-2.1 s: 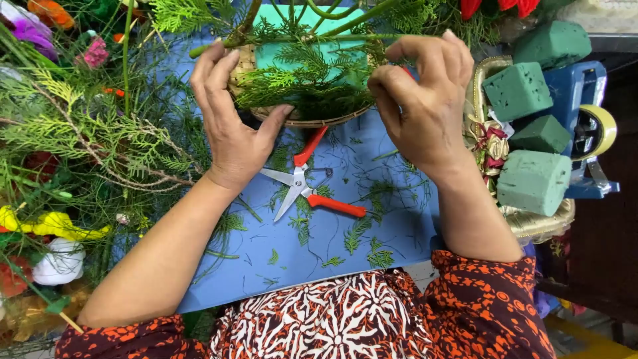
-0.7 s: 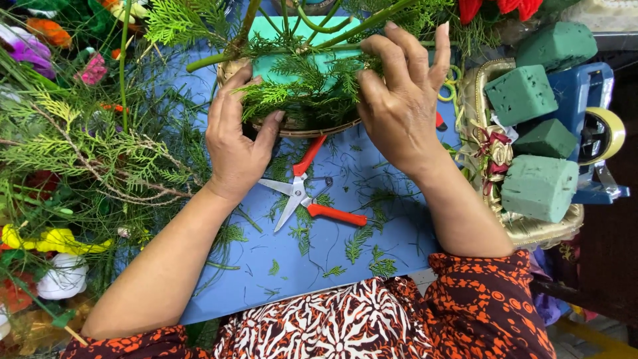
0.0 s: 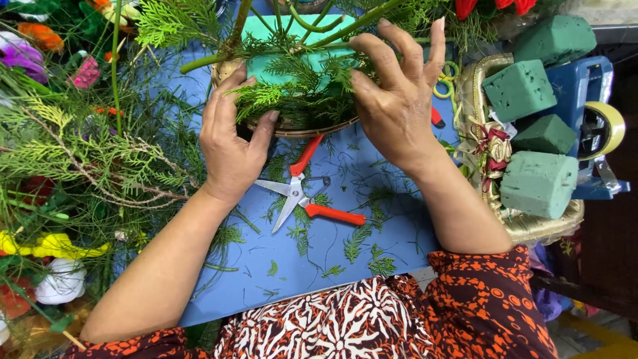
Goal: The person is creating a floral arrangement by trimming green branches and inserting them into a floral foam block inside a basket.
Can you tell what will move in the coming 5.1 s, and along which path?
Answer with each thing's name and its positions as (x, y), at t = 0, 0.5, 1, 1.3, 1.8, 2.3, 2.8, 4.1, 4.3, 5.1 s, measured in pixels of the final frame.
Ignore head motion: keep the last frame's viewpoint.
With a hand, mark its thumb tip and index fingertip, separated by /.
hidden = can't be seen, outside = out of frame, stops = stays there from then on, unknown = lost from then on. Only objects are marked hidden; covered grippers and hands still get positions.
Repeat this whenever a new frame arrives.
small green cypress sprig: (344, 74) (344, 75) (355, 70) (375, 105) (360, 97) (354, 68) (354, 66) (337, 70) stops
left hand: (272, 109)/(251, 81) (274, 111)/(252, 83) (273, 109)/(248, 77) (265, 108)/(234, 69) (267, 108)/(244, 77) (269, 107)/(247, 80) stops
right hand: (369, 67)/(360, 85) (357, 64)/(363, 92) (368, 82)/(370, 66) (384, 115)/(384, 109) (357, 108)/(365, 81) (353, 79)/(367, 80) (376, 67)/(357, 82) (363, 62)/(352, 83) (370, 65)/(357, 87) (348, 61)/(347, 81)

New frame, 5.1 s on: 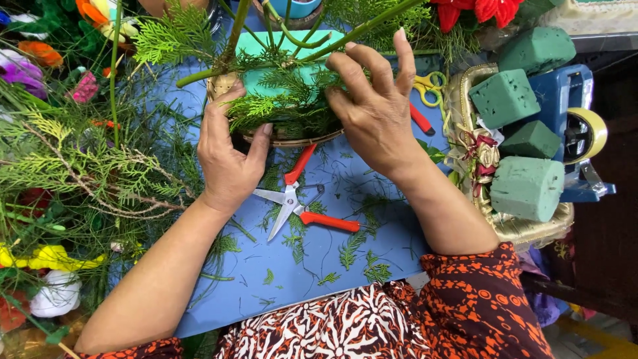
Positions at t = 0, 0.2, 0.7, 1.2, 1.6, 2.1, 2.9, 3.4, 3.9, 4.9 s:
red-handled pruning shears: (290, 200) (290, 200) (290, 200) (290, 200) (290, 200) (290, 200) (290, 200) (290, 200) (290, 200) (301, 158)
small green cypress sprig: (324, 83) (332, 78) (334, 77) (327, 79) (336, 90) (354, 105) (347, 127) (330, 140) (265, 133) (229, 157)
left hand: (264, 120)/(242, 94) (263, 120)/(241, 93) (263, 120)/(240, 93) (266, 122)/(241, 93) (265, 123)/(240, 91) (264, 122)/(239, 90) (301, 158)/(295, 136) (315, 146)/(313, 144) (243, 124)/(233, 120) (209, 133)/(202, 125)
right hand: (338, 74)/(337, 93) (328, 77)/(340, 91) (323, 89)/(339, 91) (331, 75)/(335, 92) (336, 106)/(336, 82) (354, 106)/(364, 96) (361, 126)/(363, 124) (340, 139)/(343, 136) (304, 224)/(301, 184) (304, 185)/(295, 147)

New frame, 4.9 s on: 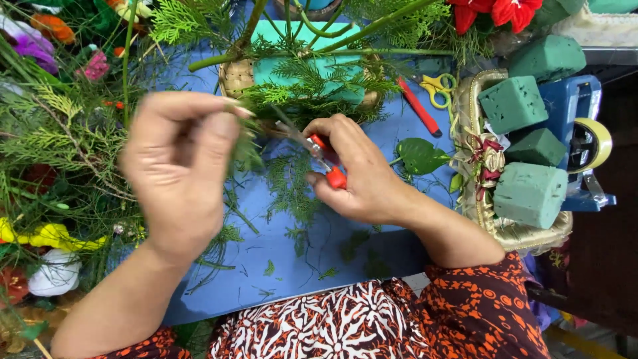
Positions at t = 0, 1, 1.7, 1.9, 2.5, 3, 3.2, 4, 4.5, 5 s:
red-handled pruning shears: (314, 150) (310, 148) (309, 152) (309, 153) (301, 168) (280, 182) (288, 183) stops
small green cypress sprig: (247, 143) (284, 157) (289, 163) (289, 163) (238, 146) (285, 150) (296, 133) (327, 143) (357, 90) (348, 93)
left hand: (229, 117)/(223, 108) (276, 136)/(269, 133) (281, 140)/(275, 136) (282, 140)/(274, 136) (214, 116)/(201, 109) (264, 136)/(254, 123) (272, 129)/(266, 124) (307, 150)/(303, 134) (192, 91)/(183, 65) (224, 91)/(238, 76)
right hand: (314, 177)/(308, 138) (305, 169)/(309, 139) (305, 171)/(305, 143) (305, 170)/(305, 144) (300, 191)/(308, 162) (273, 219)/(278, 145) (275, 230)/(276, 151) (325, 144)/(327, 140) (359, 90)/(365, 98) (355, 90)/(366, 94)

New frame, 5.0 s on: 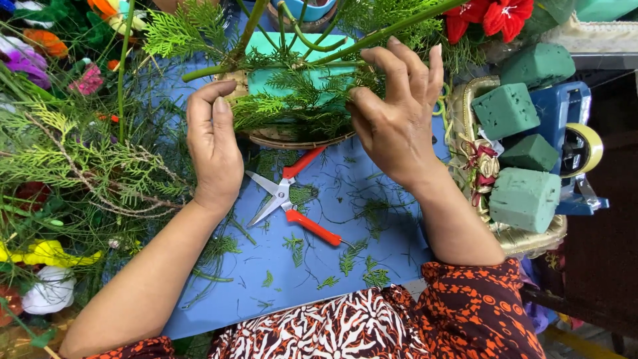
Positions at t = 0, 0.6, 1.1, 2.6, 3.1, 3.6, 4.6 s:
left hand: (218, 104)/(232, 88) (220, 107)/(250, 93) (217, 106)/(251, 89) (222, 107)/(253, 92) (226, 109)/(253, 93) (223, 109)/(249, 87) (221, 109)/(247, 90)
right hand: (350, 99)/(360, 103) (364, 91)/(361, 101) (342, 94)/(356, 102) (354, 85)/(354, 97) (355, 86)/(352, 108) (365, 102)/(366, 84) (345, 108)/(368, 111)

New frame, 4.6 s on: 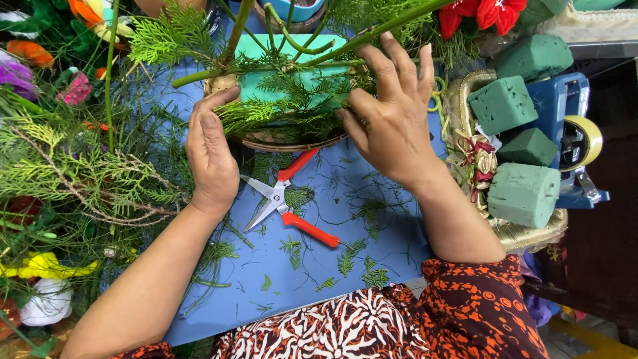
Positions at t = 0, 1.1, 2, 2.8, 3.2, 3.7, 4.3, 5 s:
right hand: (337, 108)/(360, 111) (343, 103)/(353, 110) (339, 102)/(349, 106) (331, 95)/(343, 102) (324, 98)/(340, 104) (328, 98)/(341, 104) (368, 94)/(373, 90) (338, 112)/(352, 118)

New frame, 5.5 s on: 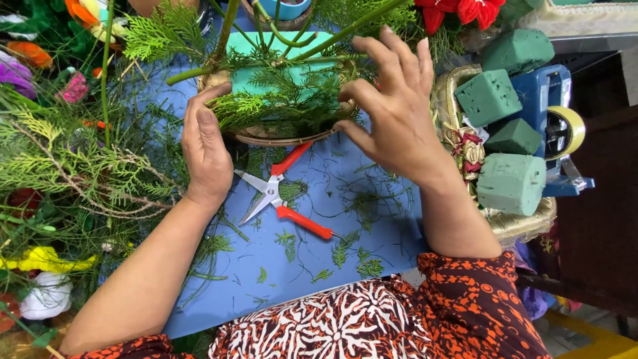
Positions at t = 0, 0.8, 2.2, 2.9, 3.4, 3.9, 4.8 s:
left hand: (203, 112)/(227, 89) (208, 115)/(230, 91) (306, 174)/(304, 142) (316, 175)/(311, 124) (318, 171)/(313, 122) (330, 158)/(329, 120) (316, 136)/(314, 124)
right hand: (337, 122)/(348, 101) (331, 102)/(349, 107) (342, 112)/(350, 112) (345, 109)/(357, 114) (342, 109)/(349, 109) (337, 112)/(352, 108) (344, 111)/(349, 108)

